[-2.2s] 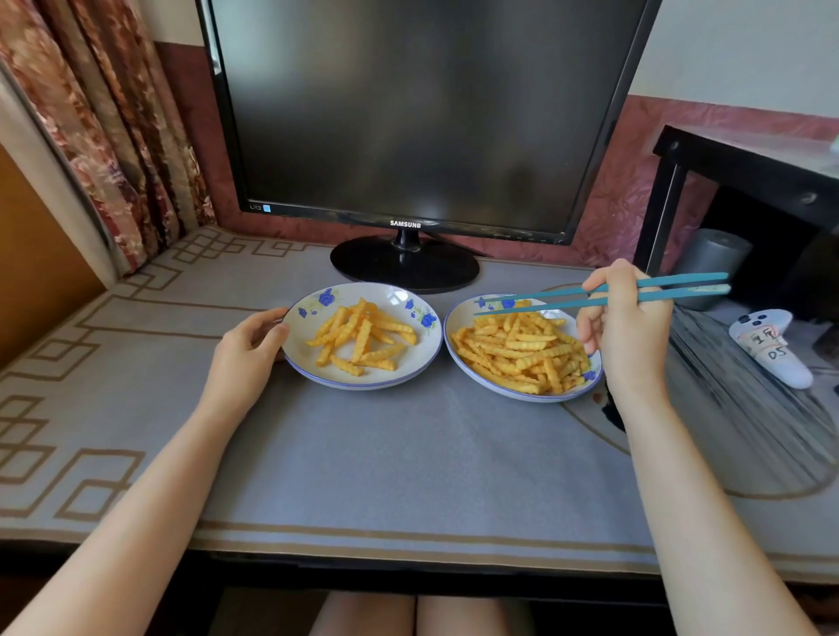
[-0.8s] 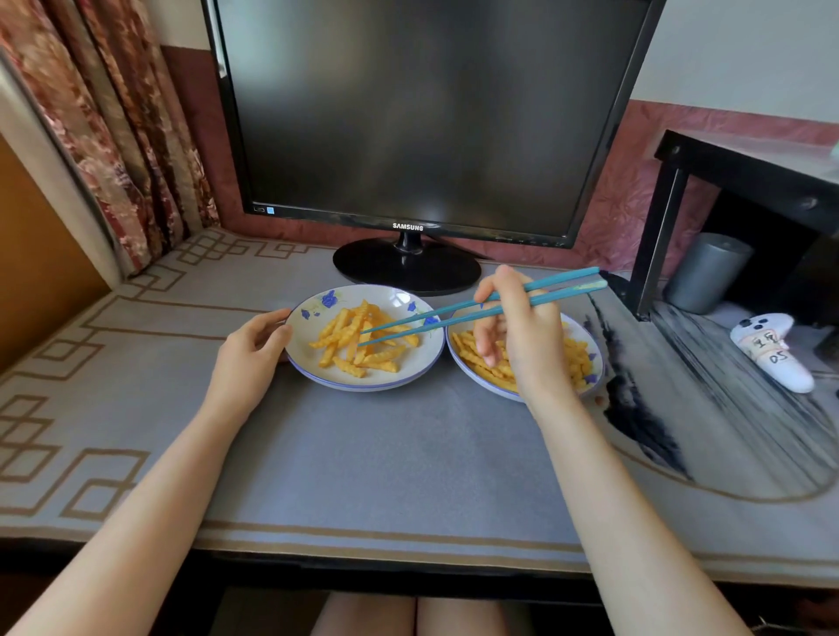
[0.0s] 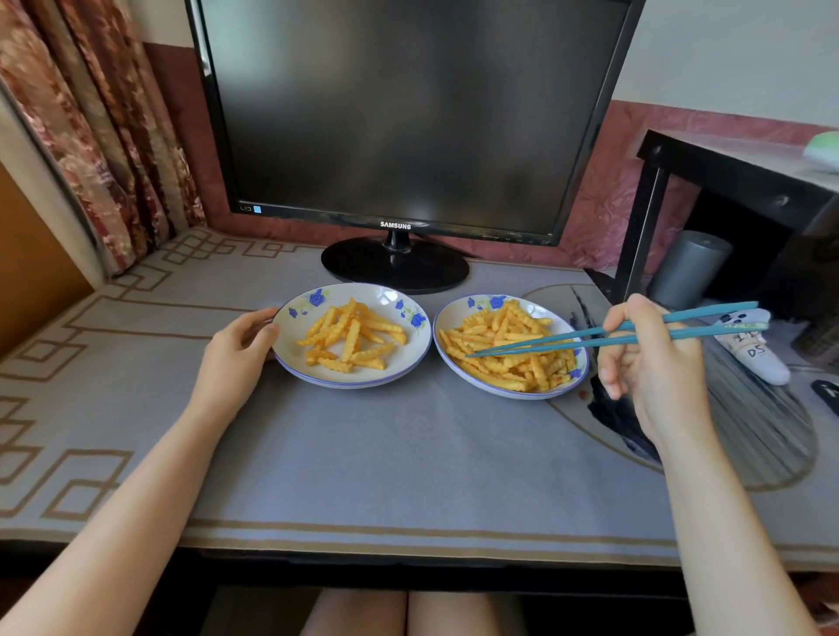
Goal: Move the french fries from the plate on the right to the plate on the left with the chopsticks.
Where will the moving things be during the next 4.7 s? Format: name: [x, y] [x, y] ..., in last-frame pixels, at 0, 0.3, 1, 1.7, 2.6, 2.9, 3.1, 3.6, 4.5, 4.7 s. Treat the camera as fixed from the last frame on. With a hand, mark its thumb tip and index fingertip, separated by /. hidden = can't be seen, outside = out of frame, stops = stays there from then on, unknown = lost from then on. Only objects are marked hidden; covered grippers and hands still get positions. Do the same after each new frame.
blue chopsticks: [619, 333] [621, 331] [475, 295] [612, 314] [473, 287] [509, 288] [579, 293] [604, 328] [522, 286] [455, 283]
crinkle-cut french fry: hidden [479, 350] [367, 335] [367, 340] [367, 340] hidden hidden hidden hidden hidden
crinkle-cut french fry: hidden hidden hidden [492, 353] [357, 323] [361, 346] stops
crinkle-cut french fry: hidden hidden hidden hidden hidden hidden hidden [478, 364] [398, 305] [356, 314]
right hand: [630, 303]/[612, 330] [638, 299]/[618, 328] [489, 267]/[468, 294] [614, 289]/[597, 311] [482, 255]/[466, 285] [521, 258]/[501, 282] [584, 266]/[566, 290] [612, 299]/[599, 322] [538, 260]/[522, 283] [470, 253]/[449, 280]

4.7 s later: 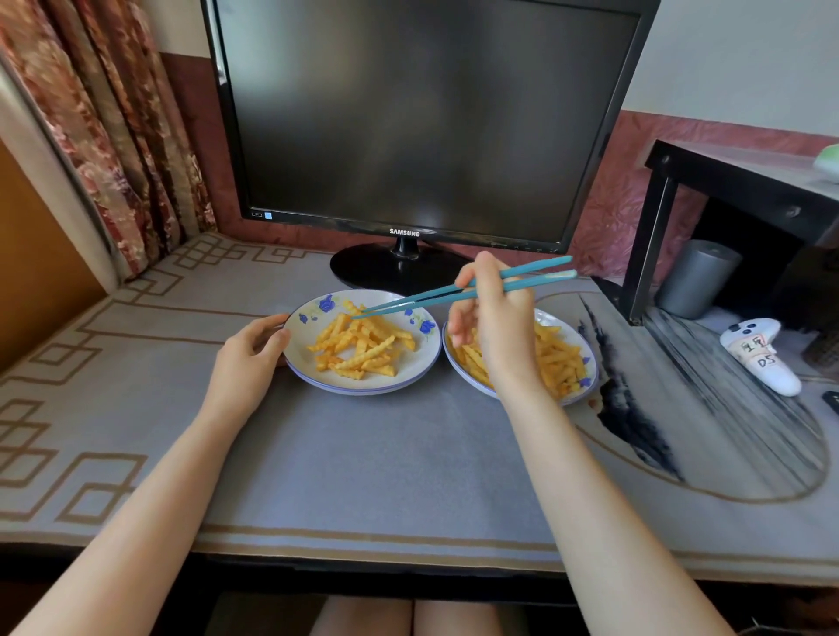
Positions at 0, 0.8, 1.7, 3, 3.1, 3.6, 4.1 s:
blue chopsticks: [467, 291] [581, 325] [574, 322] [590, 334] [594, 333] [568, 299] [475, 292]
crinkle-cut french fry: hidden [484, 366] [484, 366] [480, 360] [481, 360] [440, 319] [376, 312]
right hand: [482, 262]/[462, 288] [591, 291]/[568, 321] [585, 293]/[560, 321] [596, 304]/[579, 329] [603, 304]/[584, 328] [585, 272]/[561, 294] [490, 267]/[471, 290]

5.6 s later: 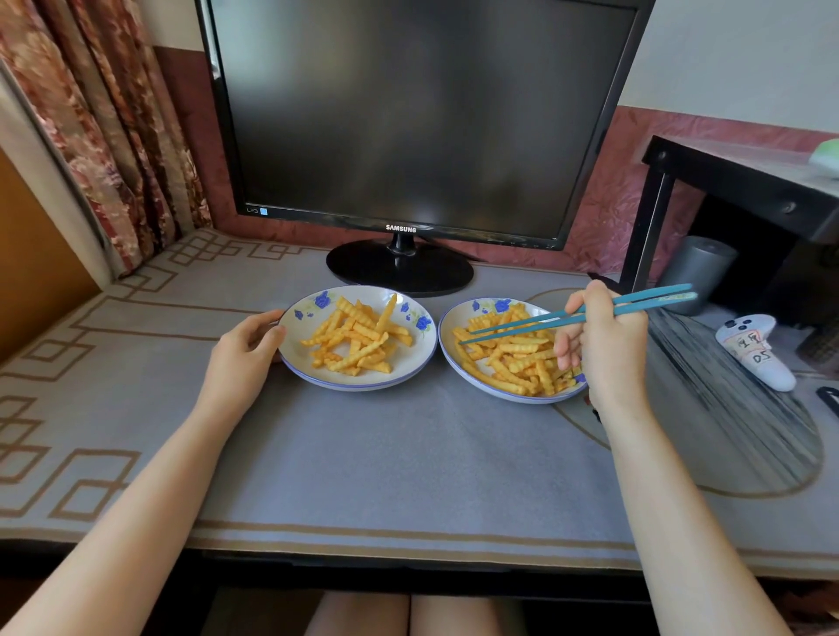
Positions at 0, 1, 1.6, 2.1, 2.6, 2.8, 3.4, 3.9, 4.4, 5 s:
blue chopsticks: [579, 316] [469, 303] [459, 298] [572, 316] [580, 328] [578, 329] [493, 308] [589, 314] [604, 332] [541, 285]
crinkle-cut french fry: [469, 344] [357, 321] [349, 311] stops
crinkle-cut french fry: hidden hidden hidden [463, 353] [467, 355] [461, 346] [390, 342] stops
crinkle-cut french fry: hidden hidden hidden [492, 379] [492, 379] [492, 379] [492, 379] [492, 379] [495, 380] [400, 309]
right hand: [590, 292]/[568, 311] [489, 275]/[471, 298] [476, 275]/[457, 295] [581, 290]/[558, 311] [593, 303]/[570, 324] [595, 305]/[572, 323] [508, 284]/[487, 306] [596, 286]/[577, 310] [609, 302]/[592, 326] [559, 260]/[541, 280]

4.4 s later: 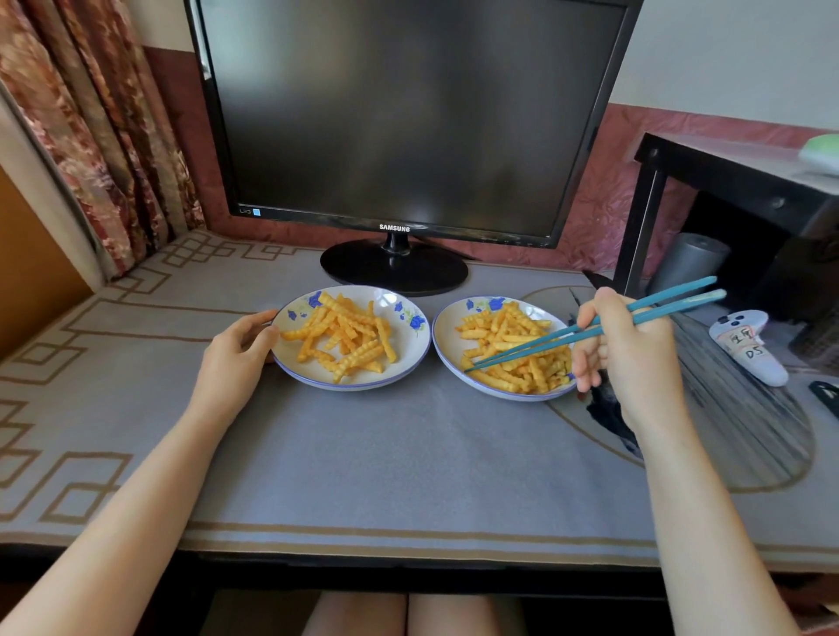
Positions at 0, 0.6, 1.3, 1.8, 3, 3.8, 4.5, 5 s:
blue chopsticks: [595, 329] [532, 282] [452, 307] [580, 309] [482, 320] [601, 315] stops
crinkle-cut french fry: [488, 378] [393, 308] [330, 347] stops
crinkle-cut french fry: hidden hidden hidden [474, 334] [359, 340] hidden hidden hidden
right hand: [600, 299]/[583, 323] [549, 258]/[531, 278] [468, 278]/[449, 303] [586, 282]/[564, 306] [498, 292]/[480, 318] [613, 291]/[586, 309] [617, 278]/[581, 310] [616, 283]/[580, 310]

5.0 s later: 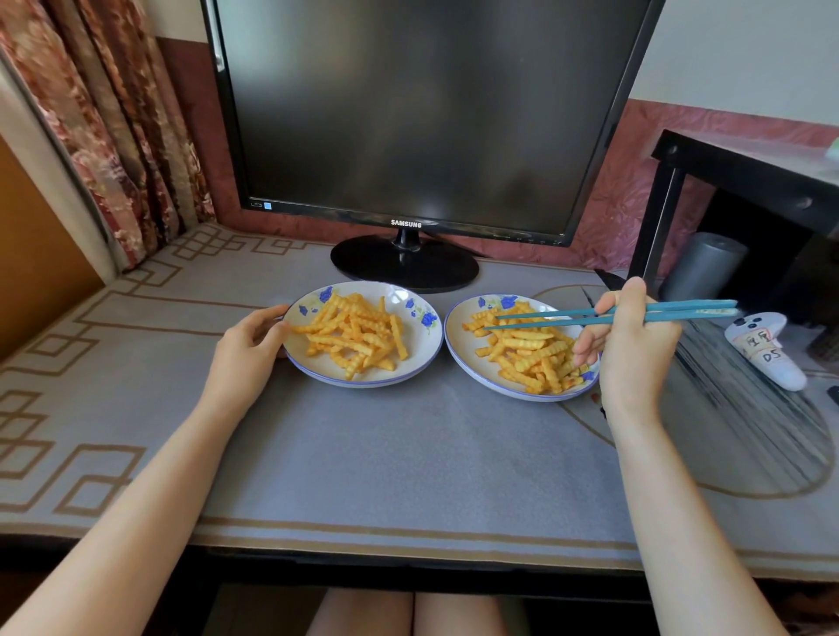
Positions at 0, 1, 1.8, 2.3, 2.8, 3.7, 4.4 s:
blue chopsticks: [612, 316] [545, 285] [581, 295] [573, 310] [517, 297] [600, 304] [583, 303]
crinkle-cut french fry: [493, 324] [419, 293] [375, 321] stops
crinkle-cut french fry: hidden [470, 313] [470, 313] [467, 313] [405, 304] [395, 320] [395, 320]
right hand: [636, 283]/[598, 311] [574, 261]/[546, 285] [596, 269]/[567, 290] [593, 284]/[562, 307] [542, 271]/[513, 295] [613, 277]/[583, 301] [600, 272]/[568, 299]

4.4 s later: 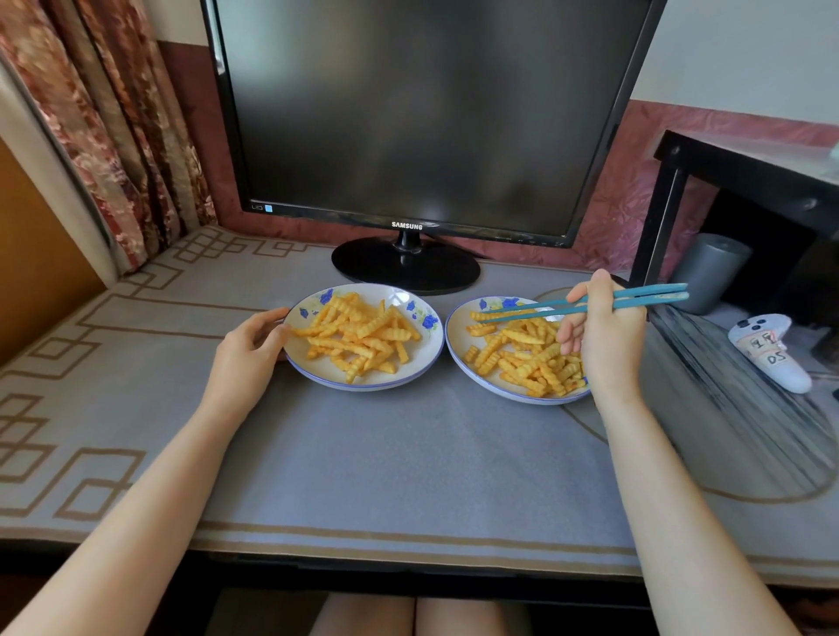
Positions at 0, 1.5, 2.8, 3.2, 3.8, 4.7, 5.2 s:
blue chopsticks: [585, 306] [557, 298] [597, 314] [580, 290] [474, 280] [590, 320] [604, 321]
crinkle-cut french fry: [493, 316] [376, 311] [376, 311] [376, 311] hidden hidden hidden
pair of crinkle-cut fries: hidden [480, 323] [471, 319] [443, 284] [354, 299] stops
right hand: [603, 274]/[570, 301] [574, 269]/[546, 295] [616, 286]/[589, 310] [605, 265]/[576, 285] [494, 250]/[468, 274] [599, 293]/[576, 318] [612, 292]/[588, 319]

